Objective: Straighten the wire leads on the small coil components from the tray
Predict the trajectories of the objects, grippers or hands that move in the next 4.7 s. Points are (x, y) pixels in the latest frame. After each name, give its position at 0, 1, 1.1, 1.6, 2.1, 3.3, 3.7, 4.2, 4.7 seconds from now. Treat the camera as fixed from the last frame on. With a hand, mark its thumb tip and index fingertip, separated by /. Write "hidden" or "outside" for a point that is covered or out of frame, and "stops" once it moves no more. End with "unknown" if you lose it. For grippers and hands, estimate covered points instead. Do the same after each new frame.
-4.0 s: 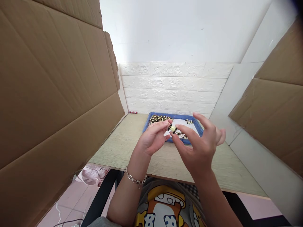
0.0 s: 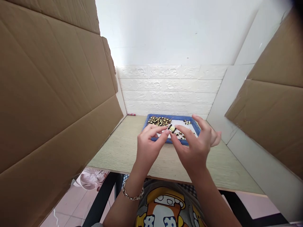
small yellow and black coil component: (172, 129) (171, 131) (171, 131) (170, 133) (171, 134) (172, 136) (175, 131) (174, 104) (173, 113)
left hand: (168, 131)/(168, 128) (167, 127)/(167, 130) (167, 127)/(168, 132) (165, 129)/(166, 133) (167, 129)/(167, 135) (169, 132)/(168, 138) (166, 130)/(166, 135) (166, 98)/(168, 95) (173, 116)/(173, 109)
right hand: (173, 131)/(176, 129) (173, 133)/(176, 131) (173, 133)/(176, 131) (172, 135)/(173, 133) (172, 137)/(176, 133) (173, 138)/(175, 134) (175, 133)/(177, 129) (174, 107)/(175, 104) (175, 115)/(174, 111)

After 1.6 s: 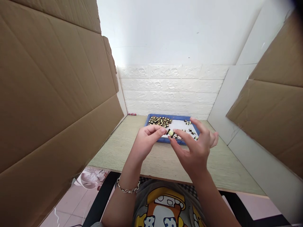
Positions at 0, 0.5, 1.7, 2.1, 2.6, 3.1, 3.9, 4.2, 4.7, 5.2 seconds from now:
small yellow and black coil component: (171, 133) (172, 134) (173, 136) (175, 131) (175, 104) (174, 113) (173, 115) (174, 115) (171, 111) (174, 113)
left hand: (166, 129)/(167, 133) (168, 129)/(168, 134) (169, 132)/(169, 138) (167, 130)/(167, 135) (167, 98)/(169, 95) (174, 116)/(174, 109) (172, 118)/(172, 114) (173, 117)/(173, 115) (171, 111)/(173, 114) (172, 113)/(173, 115)
right hand: (173, 135)/(174, 133) (173, 137)/(177, 133) (173, 138)/(175, 134) (175, 133)/(178, 129) (175, 107)/(176, 104) (176, 114)/(174, 110) (174, 117)/(173, 113) (174, 118)/(177, 109) (171, 119)/(173, 112) (175, 117)/(174, 115)

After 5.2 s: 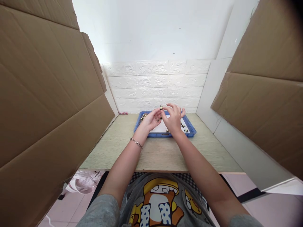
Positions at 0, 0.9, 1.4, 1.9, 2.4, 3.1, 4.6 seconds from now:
small yellow and black coil component: (161, 108) (162, 114) (161, 114) (162, 113) (162, 104) (166, 105) (164, 109)
left hand: (160, 108)/(160, 110) (164, 118)/(163, 112) (163, 115)/(162, 112) (163, 115)/(163, 111) (165, 106)/(164, 101) (170, 108)/(169, 102) (167, 111)/(165, 104)
right hand: (162, 112)/(161, 109) (165, 108)/(163, 109) (164, 110)/(162, 111) (164, 112)/(164, 113) (173, 98)/(171, 100) (174, 99)/(170, 102) (170, 105)/(169, 106)

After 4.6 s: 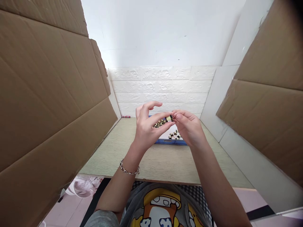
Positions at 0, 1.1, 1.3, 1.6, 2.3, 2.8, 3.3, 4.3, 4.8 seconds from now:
small yellow and black coil component: (169, 119) (167, 120) (167, 120) (167, 121) (168, 122) (168, 123) (170, 125) (168, 126) (167, 127)
left hand: (173, 121)/(171, 114) (172, 124)/(168, 117) (172, 123)/(168, 117) (172, 124)/(168, 117) (172, 124)/(170, 118) (172, 125)/(170, 119) (173, 127)/(171, 120) (173, 129)/(171, 122) (165, 128)/(168, 126)
right hand: (176, 115)/(175, 115) (177, 114)/(175, 116) (178, 115)/(175, 117) (175, 116)/(173, 117) (176, 116)/(175, 118) (178, 119)/(177, 120) (177, 118)/(175, 119) (175, 120)/(172, 122) (170, 123)/(169, 125)

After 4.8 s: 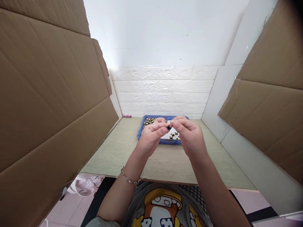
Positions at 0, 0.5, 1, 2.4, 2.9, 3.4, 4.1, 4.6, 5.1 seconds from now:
small yellow and black coil component: (169, 127) (167, 129) (166, 130) (169, 113) (170, 115) (170, 116) (168, 121) (167, 125) (167, 127)
left hand: (167, 128)/(170, 126) (165, 127)/(169, 129) (165, 128)/(169, 130) (166, 110)/(166, 113) (168, 113)/(173, 114) (167, 113)/(172, 114) (165, 116)/(169, 121) (164, 122)/(168, 122) (164, 123)/(168, 124)
right hand: (172, 123)/(171, 125) (171, 123)/(169, 128) (172, 124)/(170, 129) (178, 108)/(178, 102) (175, 110)/(173, 109) (174, 111)/(172, 112) (174, 114)/(172, 119) (172, 116)/(171, 122) (171, 118)/(170, 125)

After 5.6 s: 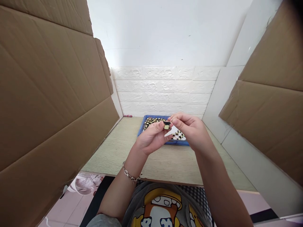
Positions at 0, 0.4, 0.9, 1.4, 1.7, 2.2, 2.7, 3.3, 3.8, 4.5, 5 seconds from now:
left hand: (165, 122)/(168, 124) (163, 123)/(166, 126) (164, 118)/(166, 122) (168, 118)/(169, 121) (168, 119)/(170, 122) (169, 119)/(172, 123) (170, 120)/(173, 125) (167, 120)/(170, 122) (165, 122)/(170, 124) (165, 123)/(172, 131) (165, 124)/(172, 132)
right hand: (172, 119)/(171, 127) (173, 121)/(171, 129) (172, 119)/(170, 120) (176, 121)/(172, 122) (175, 121)/(172, 122) (175, 122)/(171, 123) (176, 123)/(173, 125) (178, 120)/(173, 117) (175, 120)/(173, 125) (176, 122)/(174, 128) (174, 124)/(171, 126)

